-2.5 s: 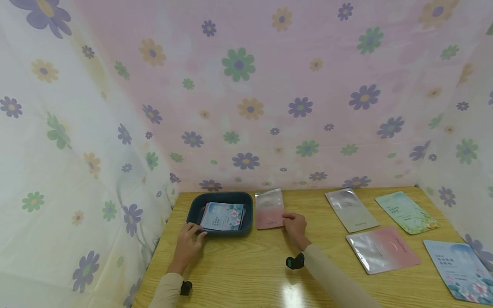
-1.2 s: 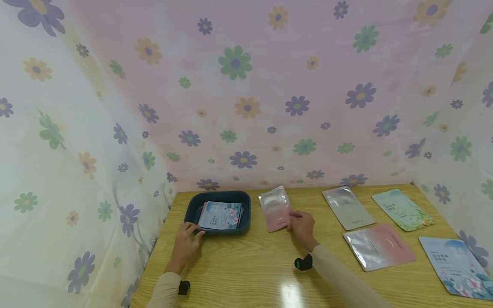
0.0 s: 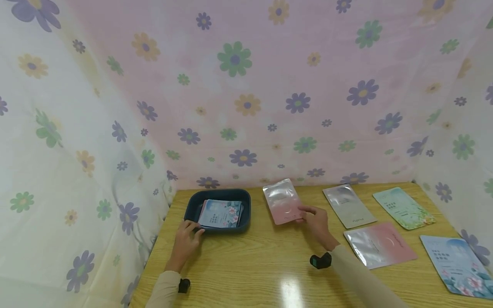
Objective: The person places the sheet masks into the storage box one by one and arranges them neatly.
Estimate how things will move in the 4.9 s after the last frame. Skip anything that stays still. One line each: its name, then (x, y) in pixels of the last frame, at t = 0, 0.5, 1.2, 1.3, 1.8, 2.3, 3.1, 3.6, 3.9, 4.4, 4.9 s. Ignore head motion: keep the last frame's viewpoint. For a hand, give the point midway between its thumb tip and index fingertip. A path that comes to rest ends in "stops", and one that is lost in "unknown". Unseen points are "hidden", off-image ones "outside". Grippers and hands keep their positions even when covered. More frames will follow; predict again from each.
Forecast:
pink and silver sheet mask packet: (283, 202) (280, 200) (266, 199) (263, 199) (254, 200) (246, 200) (238, 200) (231, 201) (226, 206) (221, 213) (221, 214)
right hand: (306, 211) (302, 208) (290, 204) (288, 204) (278, 204) (271, 201) (261, 199) (253, 197) (247, 200) (240, 203) (241, 204)

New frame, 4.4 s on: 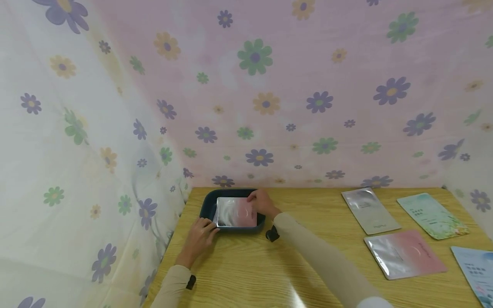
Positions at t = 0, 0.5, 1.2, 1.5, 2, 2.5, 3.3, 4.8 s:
right hand: (255, 203) (256, 204) (267, 200) (280, 202) (307, 206) (338, 210) (378, 223) (440, 260)

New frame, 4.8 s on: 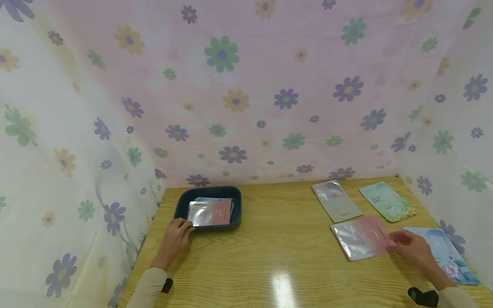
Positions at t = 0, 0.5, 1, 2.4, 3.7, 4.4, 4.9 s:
pink and silver sheet mask packet: (364, 238) (361, 237) (363, 238) (355, 239) (335, 229) (319, 223) (304, 219)
right hand: (394, 240) (395, 245) (390, 245) (382, 243) (362, 231) (346, 224) (331, 219)

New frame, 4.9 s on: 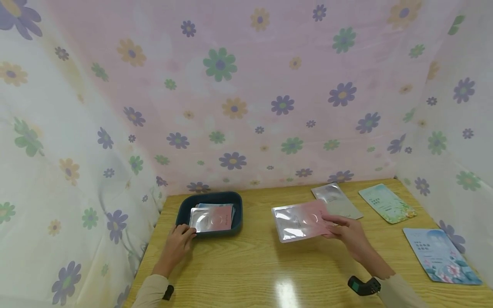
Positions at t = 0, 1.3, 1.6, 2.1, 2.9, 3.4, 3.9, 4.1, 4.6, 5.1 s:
pink and silver sheet mask packet: (303, 221) (249, 206) (239, 208) (227, 208) (212, 210) (211, 212) (211, 213) stops
right hand: (331, 221) (274, 207) (263, 208) (249, 209) (233, 211) (228, 212) (228, 213) (232, 218) (230, 218) (237, 213)

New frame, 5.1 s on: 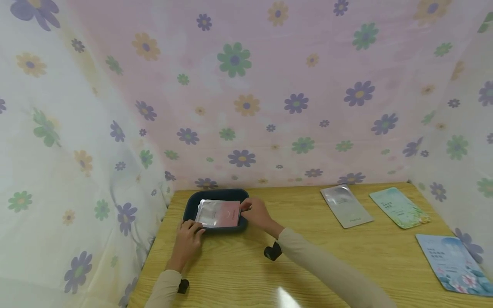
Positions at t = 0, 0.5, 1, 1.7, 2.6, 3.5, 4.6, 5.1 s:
right hand: (245, 212) (266, 207) (288, 210) (306, 210) (347, 201) (373, 208) (374, 214) (369, 217)

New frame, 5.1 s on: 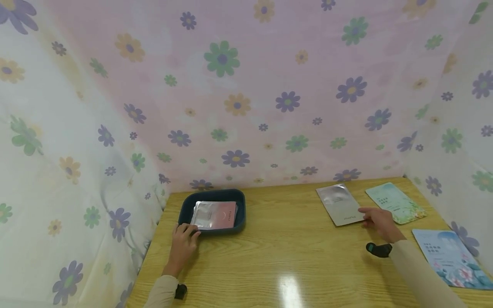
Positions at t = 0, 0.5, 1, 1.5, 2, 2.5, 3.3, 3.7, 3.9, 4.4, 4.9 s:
beige and silver sheet mask packet: (340, 204) (340, 206) (339, 206) (333, 202) (319, 204) (309, 204) (283, 204) (268, 203) (262, 203) (250, 204) (236, 205)
right hand: (364, 214) (364, 213) (366, 213) (359, 208) (347, 208) (338, 207) (309, 205) (295, 202) (289, 202) (275, 200) (259, 197)

